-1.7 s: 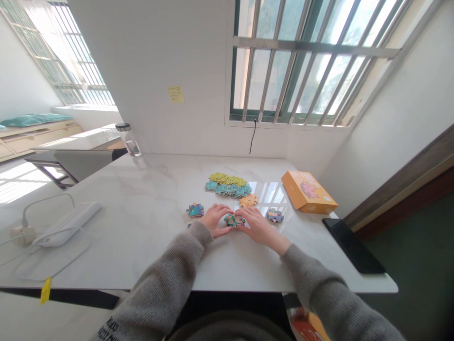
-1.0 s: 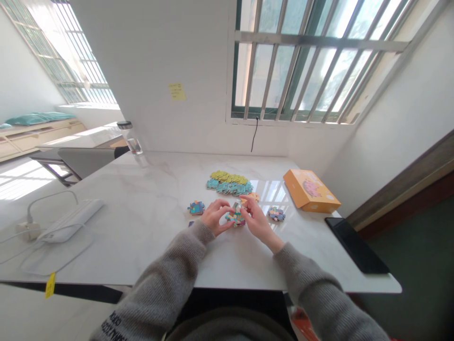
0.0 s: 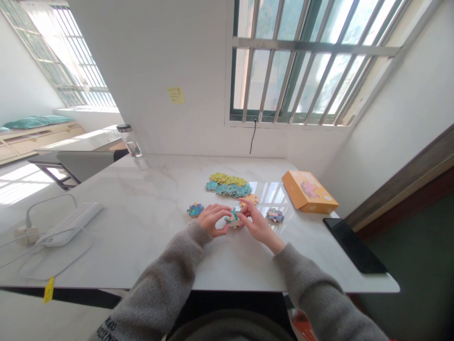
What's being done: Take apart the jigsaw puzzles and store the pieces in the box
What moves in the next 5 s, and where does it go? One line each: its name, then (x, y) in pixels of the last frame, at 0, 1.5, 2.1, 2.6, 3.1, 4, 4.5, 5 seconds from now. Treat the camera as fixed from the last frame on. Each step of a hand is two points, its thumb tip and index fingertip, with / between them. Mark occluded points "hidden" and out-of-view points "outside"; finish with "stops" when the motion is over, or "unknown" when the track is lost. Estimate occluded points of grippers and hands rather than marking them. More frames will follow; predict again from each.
white and teal puzzle piece: (233, 217) (196, 208) stops
green and yellow puzzle piece: hidden (237, 214) (238, 213) (239, 220) (194, 229) stops
left hand: (225, 223)/(230, 216) (229, 221)/(229, 215) (237, 224)/(236, 217) (229, 225)/(233, 220) (190, 234)/(190, 227) (209, 226)/(211, 223) (232, 224)/(233, 218) (233, 224)/(237, 218)
right hand: (241, 214)/(239, 200) (240, 222)/(238, 212) (240, 215)/(239, 203) (242, 214)/(240, 202) (243, 216)/(241, 203) (241, 226)/(237, 221) (240, 225)/(238, 214) (244, 212)/(243, 203)

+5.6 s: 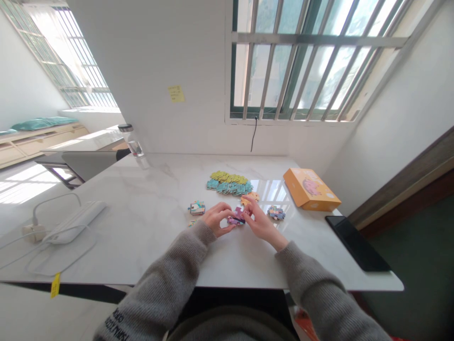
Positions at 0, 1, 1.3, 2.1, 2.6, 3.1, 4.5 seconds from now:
pink and navy puzzle piece: (238, 217) (198, 206) (198, 205) (197, 205) (197, 205) (197, 205) hidden
green and blue puzzle piece: hidden (236, 217) (236, 217) (237, 216) (236, 213) (239, 213) (197, 205)
left hand: (233, 224)/(236, 216) (192, 211)/(194, 207) (192, 211)/(195, 207) (231, 222)/(235, 214) (230, 215)/(232, 217) (233, 223)/(239, 214) (192, 211)/(196, 206)
right hand: (243, 213)/(241, 198) (242, 218)/(238, 207) (241, 223)/(236, 217) (239, 222)/(237, 205) (239, 216)/(237, 205) (243, 213)/(240, 203) (242, 219)/(237, 216)

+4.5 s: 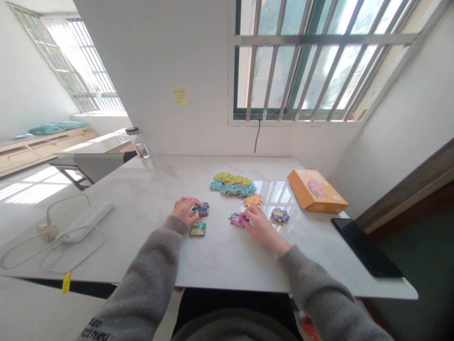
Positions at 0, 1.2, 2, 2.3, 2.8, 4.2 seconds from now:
dark purple puzzle piece: (239, 219) (244, 212) (240, 219) (219, 205) (202, 206) (200, 206)
left hand: (196, 212)/(199, 207) (237, 224)/(239, 219) (234, 224)/(239, 220) (212, 212)/(214, 208) (196, 212)/(197, 209) (239, 228)/(241, 221)
right hand: (245, 220)/(240, 218) (248, 211)/(248, 198) (246, 215)/(244, 198) (247, 212)/(245, 198) (244, 223)/(239, 219) (248, 212)/(245, 204)

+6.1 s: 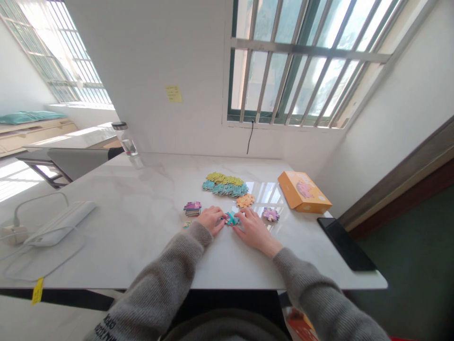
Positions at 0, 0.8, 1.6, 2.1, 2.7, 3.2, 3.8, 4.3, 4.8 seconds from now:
turquoise puzzle piece: (232, 218) (235, 216) (271, 213) (271, 213) (271, 213) (271, 213) (271, 213) (271, 213) hidden
teal and pink puzzle piece: hidden hidden (231, 218) (231, 218) (232, 216) (238, 214) (234, 217) (231, 217) (270, 213)
right hand: (237, 226)/(235, 220) (239, 224)/(236, 211) (273, 218)/(273, 213) (235, 226)/(231, 220) (237, 223)/(232, 214) (241, 212)/(239, 204) (240, 214)/(239, 203) (238, 221)/(236, 214) (270, 215)/(269, 212)

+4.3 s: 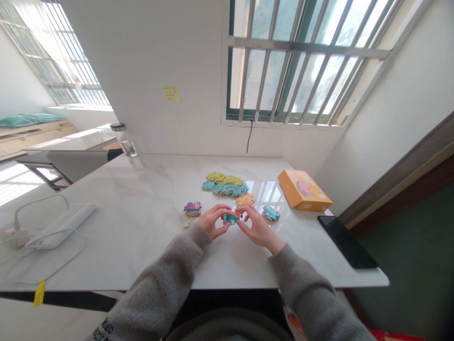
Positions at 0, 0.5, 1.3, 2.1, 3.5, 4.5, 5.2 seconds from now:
teal and pink puzzle piece: (231, 217) (270, 212) stops
blue patterned puzzle piece: hidden (229, 218) (232, 221) (238, 224) (194, 203) stops
stack of orange-backed puzzle pieces: (245, 200) (245, 200) (245, 200) (245, 200) (245, 200) (243, 201) (238, 221)
left hand: (228, 223)/(233, 215) (225, 224)/(228, 216) (226, 227)/(228, 221) (230, 230)/(236, 223) (186, 209)/(187, 206) (189, 206)/(190, 202) (235, 231)/(234, 210)
right hand: (238, 220)/(236, 213) (270, 215)/(269, 211) (244, 230)/(237, 220) (242, 219)/(239, 208) (243, 222)/(240, 207) (239, 199)/(250, 193) (233, 225)/(240, 214)

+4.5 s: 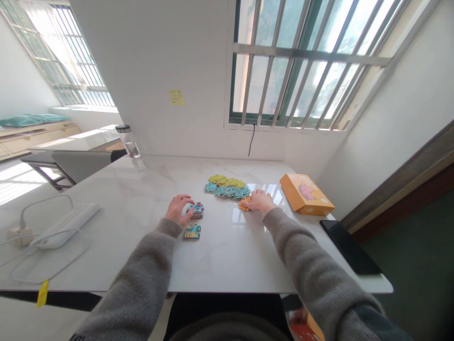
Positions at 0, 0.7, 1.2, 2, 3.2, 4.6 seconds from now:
stack of orange-backed puzzle pieces: (245, 204) (240, 224) (236, 220) stops
green and orange puzzle piece: hidden hidden hidden hidden (233, 219) (199, 212)
left hand: (191, 208)/(193, 204) (237, 234)/(236, 213) (233, 226)/(234, 216) (234, 229)/(232, 221) (227, 225)/(233, 216) (203, 215)/(205, 212)
right hand: (241, 202)/(252, 196) (235, 228)/(242, 217) (239, 222)/(238, 217) (242, 226)/(238, 225) (240, 216)/(236, 210) (242, 224)/(237, 217)

